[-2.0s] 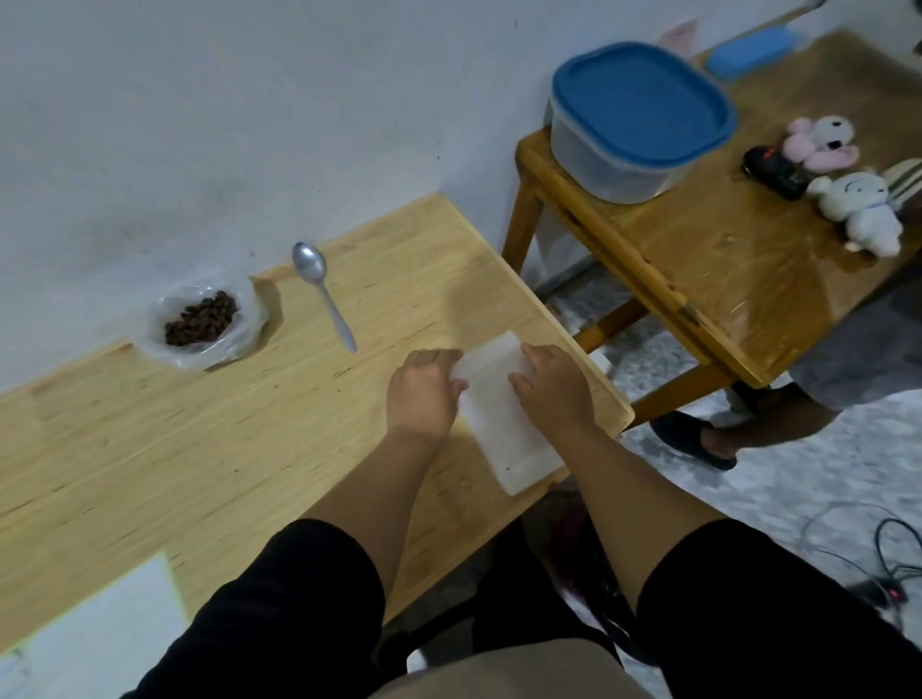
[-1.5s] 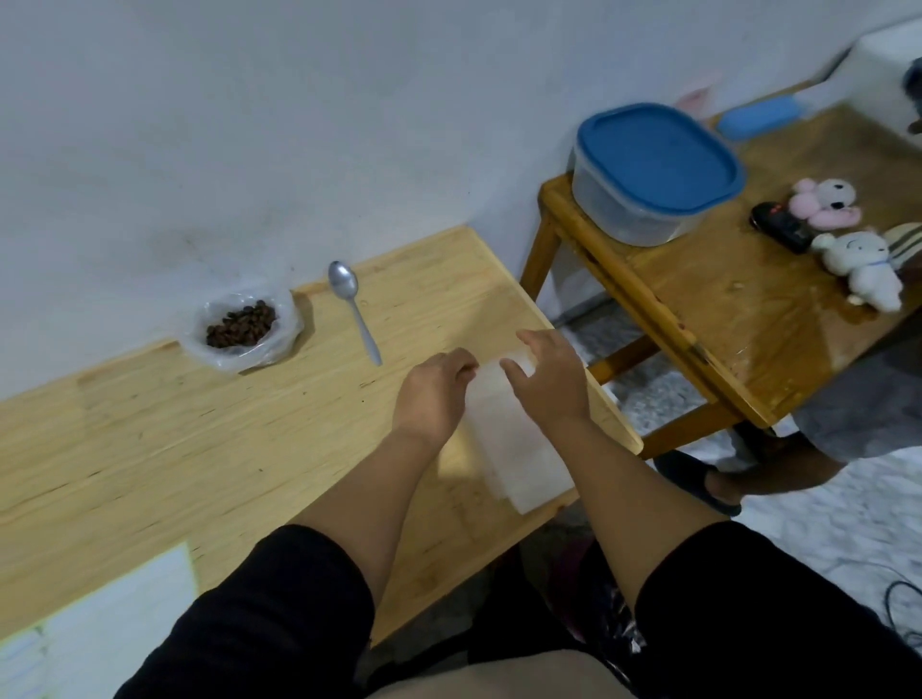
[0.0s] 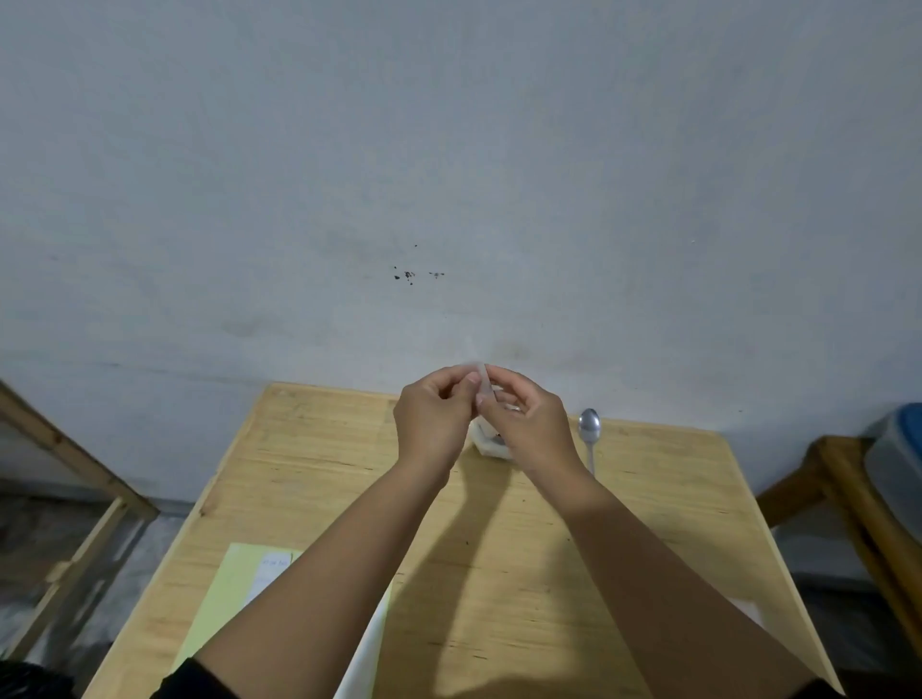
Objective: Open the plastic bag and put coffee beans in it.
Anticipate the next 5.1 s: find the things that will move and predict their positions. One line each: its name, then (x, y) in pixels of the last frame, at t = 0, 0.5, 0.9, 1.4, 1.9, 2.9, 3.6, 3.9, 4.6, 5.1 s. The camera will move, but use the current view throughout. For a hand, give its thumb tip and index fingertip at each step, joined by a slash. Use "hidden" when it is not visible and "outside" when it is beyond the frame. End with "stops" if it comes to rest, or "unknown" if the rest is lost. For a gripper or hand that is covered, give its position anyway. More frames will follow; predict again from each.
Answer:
clear plastic zip bag: (483, 396) (461, 426) (472, 420) (466, 425) (456, 423) (425, 438) (445, 420) (449, 419) (442, 434) (456, 434)
metal spoon: (591, 442) (591, 442) (591, 442) (591, 442) (591, 442) (591, 442) (589, 448) (593, 449) (531, 412) (552, 421)
left hand: (472, 378)/(482, 370) (486, 396)/(482, 397) (473, 401)/(471, 407) (467, 420)/(462, 426) (478, 443)/(456, 371) (437, 468)/(416, 398) (464, 441)/(427, 377) (469, 439)/(433, 378) (464, 452)/(424, 394) (477, 455)/(440, 396)
right hand: (476, 392)/(477, 367) (479, 405)/(458, 418) (495, 416)/(482, 419) (475, 428)/(471, 424) (482, 415)/(464, 401) (460, 418)/(442, 403) (592, 469)/(591, 464) (596, 467)/(595, 462) (517, 435)/(526, 411) (565, 418)/(558, 419)

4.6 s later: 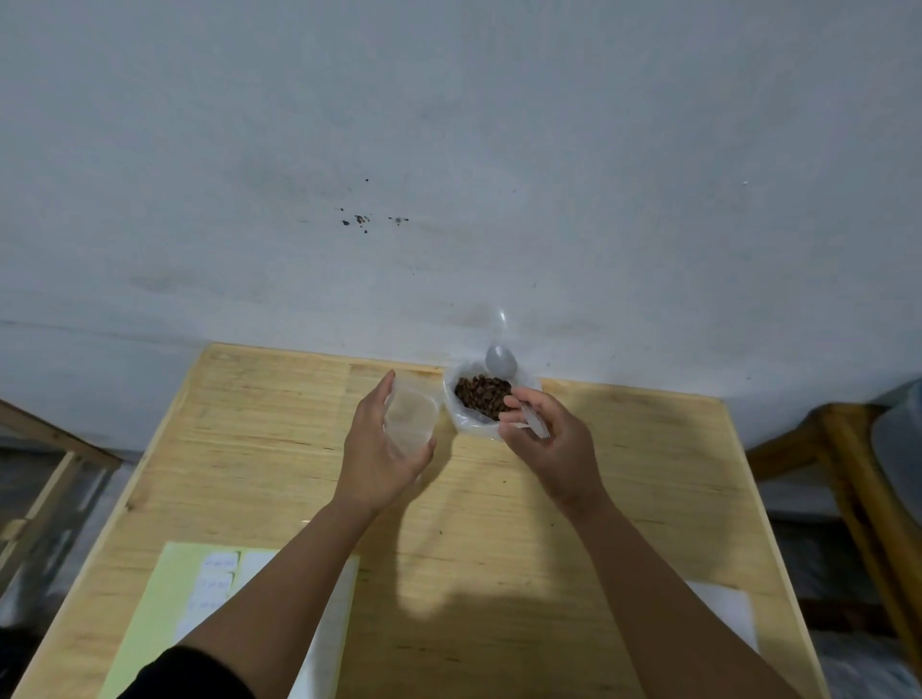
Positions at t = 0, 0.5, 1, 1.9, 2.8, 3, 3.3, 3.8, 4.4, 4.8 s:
clear plastic zip bag: (411, 418) (427, 417) (439, 418) (443, 414) (444, 413) (444, 413) (445, 414) (443, 413) (446, 423) (461, 435)
metal spoon: (517, 392) (540, 398) (543, 409) (533, 417) (531, 415) (536, 419) (537, 392) (583, 387) (571, 426) (571, 423)
left hand: (438, 438)/(389, 369) (452, 441)/(409, 370) (464, 439)/(422, 368) (466, 440)/(427, 368) (468, 441)/(426, 368) (468, 441)/(428, 368) (468, 443)/(428, 368) (468, 439)/(426, 366) (474, 456)/(427, 375) (490, 478)/(438, 380)
right hand: (500, 424)/(511, 392) (557, 398)/(548, 398) (573, 401)/(552, 407) (557, 407)/(538, 413) (548, 407)/(532, 410) (557, 410)/(542, 413) (564, 382)/(543, 387) (602, 403)/(588, 390) (568, 439)/(559, 438) (491, 420)/(484, 409)

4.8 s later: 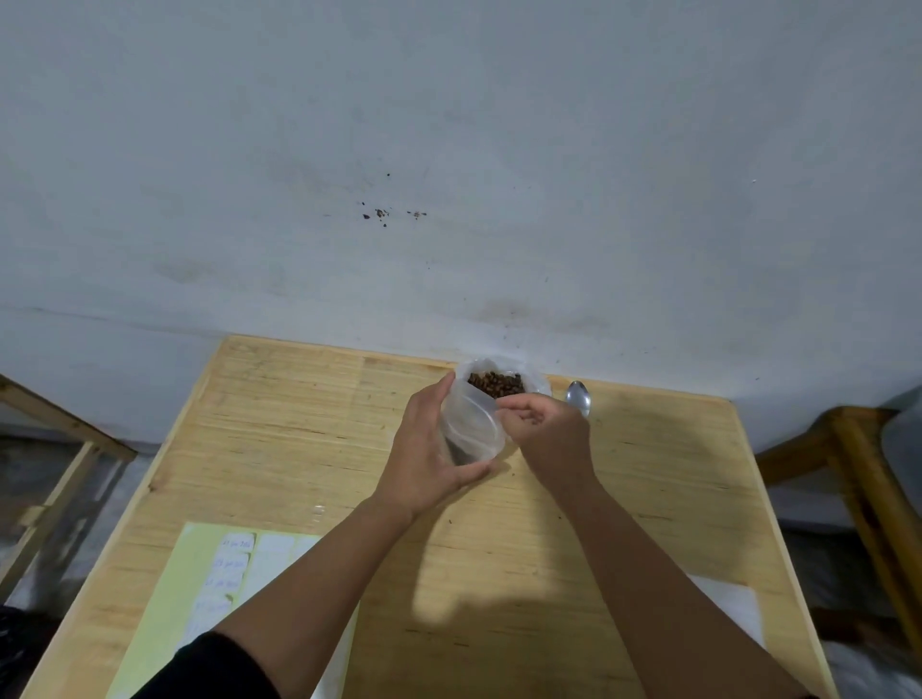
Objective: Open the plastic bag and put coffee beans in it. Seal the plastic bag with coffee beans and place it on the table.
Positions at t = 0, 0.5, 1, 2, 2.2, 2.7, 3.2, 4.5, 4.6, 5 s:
clear plastic zip bag: (473, 424) (467, 474) (483, 491) (431, 650) (435, 653) (433, 633) stops
clear plastic zip bag: hidden hidden hidden (721, 667) (721, 667) (721, 667) (684, 642) (608, 460) (571, 436) (483, 403)
left hand: (500, 466)/(451, 371) (447, 397)/(442, 395) (468, 417)/(476, 414) (423, 567)/(432, 526) (423, 557)/(435, 519) (606, 566)/(616, 530) (672, 602)/(677, 575) (615, 416)/(593, 381) (593, 402)/(556, 367) (481, 399)/(476, 388)
right hand: (502, 410)/(496, 400) (508, 417)/(503, 398) (511, 420)/(507, 413) (456, 565)/(461, 518) (466, 576)/(476, 524) (646, 607)/(667, 561) (701, 662)/(736, 618) (667, 460)/(655, 457) (621, 439)/(609, 428) (481, 426)/(487, 394)

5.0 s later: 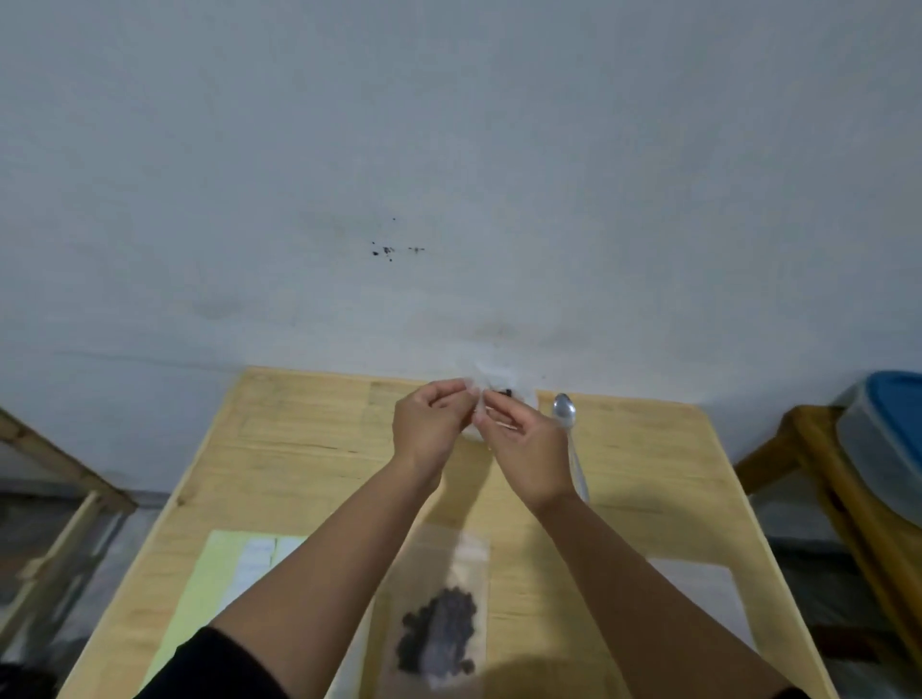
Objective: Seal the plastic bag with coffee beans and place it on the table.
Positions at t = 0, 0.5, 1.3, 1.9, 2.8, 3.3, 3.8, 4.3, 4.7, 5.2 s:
clear plastic zip bag: (477, 402) (449, 416) (447, 414) (438, 420) (453, 419) (423, 418) (412, 412) (430, 410) (431, 415) (435, 429)
metal spoon: (571, 437) (571, 437) (571, 437) (571, 437) (571, 437) (571, 437) (571, 437) (568, 435) (534, 404) (531, 398)
left hand: (475, 394)/(470, 386) (462, 393)/(458, 388) (450, 395)/(450, 396) (438, 402)/(440, 401) (446, 400)/(439, 374) (454, 453)/(413, 358) (437, 433)/(397, 360) (460, 429)/(416, 360) (461, 435)/(416, 372) (465, 443)/(423, 382)
right hand: (476, 414)/(480, 389) (464, 401)/(459, 389) (467, 407)/(459, 401) (461, 405)/(452, 402) (471, 401)/(457, 396) (442, 407)/(422, 398) (513, 395)/(506, 382) (572, 453)/(574, 443) (538, 419)/(535, 408) (524, 401)/(520, 401)

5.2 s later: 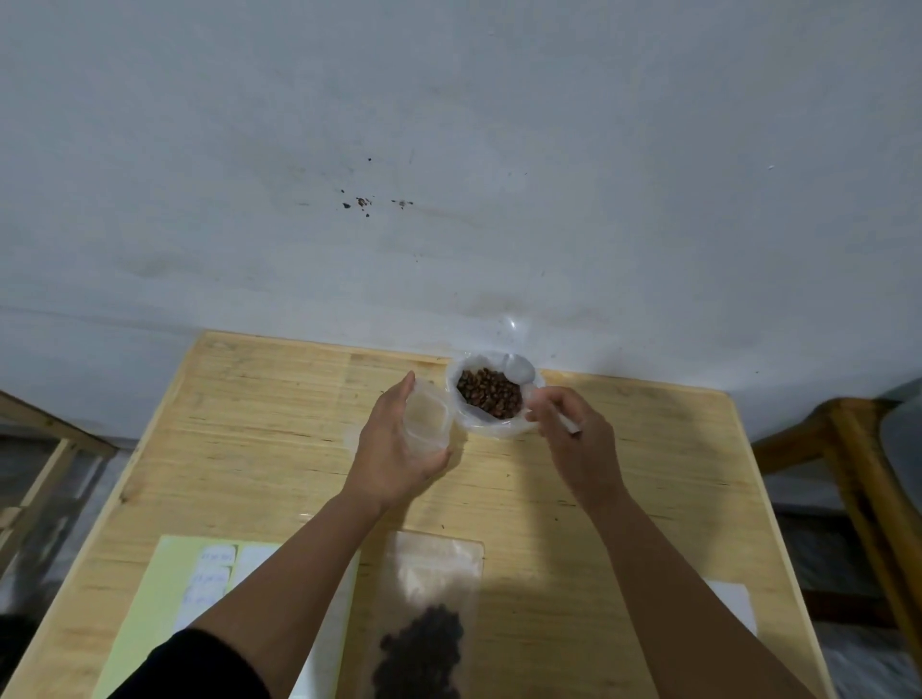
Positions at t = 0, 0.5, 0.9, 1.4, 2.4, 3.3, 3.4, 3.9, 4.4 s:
clear plastic zip bag: (425, 419) (429, 424) (435, 428) (436, 431) (444, 430) (445, 424) stops
metal spoon: (542, 396) (534, 415) (547, 409) (538, 399) (542, 406) (518, 420) (525, 415) (522, 406) (592, 430)
left hand: (458, 446)/(411, 368) (459, 451)/(416, 372) (464, 457)/(424, 375) (463, 459)/(425, 378) (477, 454)/(435, 374) (476, 449)/(431, 374) (477, 449)/(430, 374) (480, 448)/(431, 368) (480, 455)/(432, 373)
right hand: (533, 401)/(528, 401) (541, 413)/(532, 412) (572, 400)/(554, 405) (559, 398)/(542, 397) (570, 399)/(549, 400) (536, 418)/(523, 416) (545, 413)/(532, 410) (550, 404)/(533, 400) (604, 450)/(602, 436)

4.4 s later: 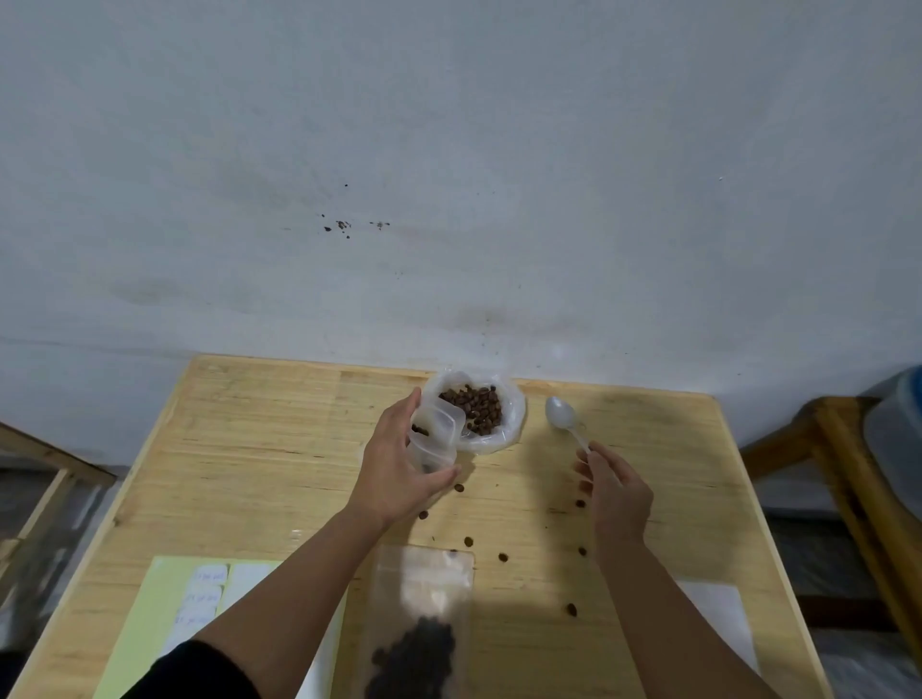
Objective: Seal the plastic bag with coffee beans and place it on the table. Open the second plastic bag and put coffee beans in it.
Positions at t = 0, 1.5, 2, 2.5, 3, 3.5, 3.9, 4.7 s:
clear plastic zip bag: (434, 435) (467, 498) (477, 554) (450, 555) (410, 632) (419, 671) stops
clear plastic zip bag: hidden hidden hidden hidden (719, 676) (719, 676) (719, 676) (705, 663)
metal spoon: (578, 437) hidden hidden hidden (526, 437) stops
left hand: (467, 465)/(418, 386) (455, 411)/(450, 413) (453, 433)/(453, 416) (442, 446)/(438, 434) (408, 529)/(407, 519) (418, 553)/(431, 538) (584, 560)/(595, 533) (658, 594)/(665, 575)
right hand: (590, 456)/(588, 442) (518, 400)/(508, 387) (508, 434)/(501, 424) (450, 452)/(455, 439) (432, 540)/(426, 532) (465, 577)/(469, 532) (616, 596)/(629, 555) (680, 668)/(720, 620)

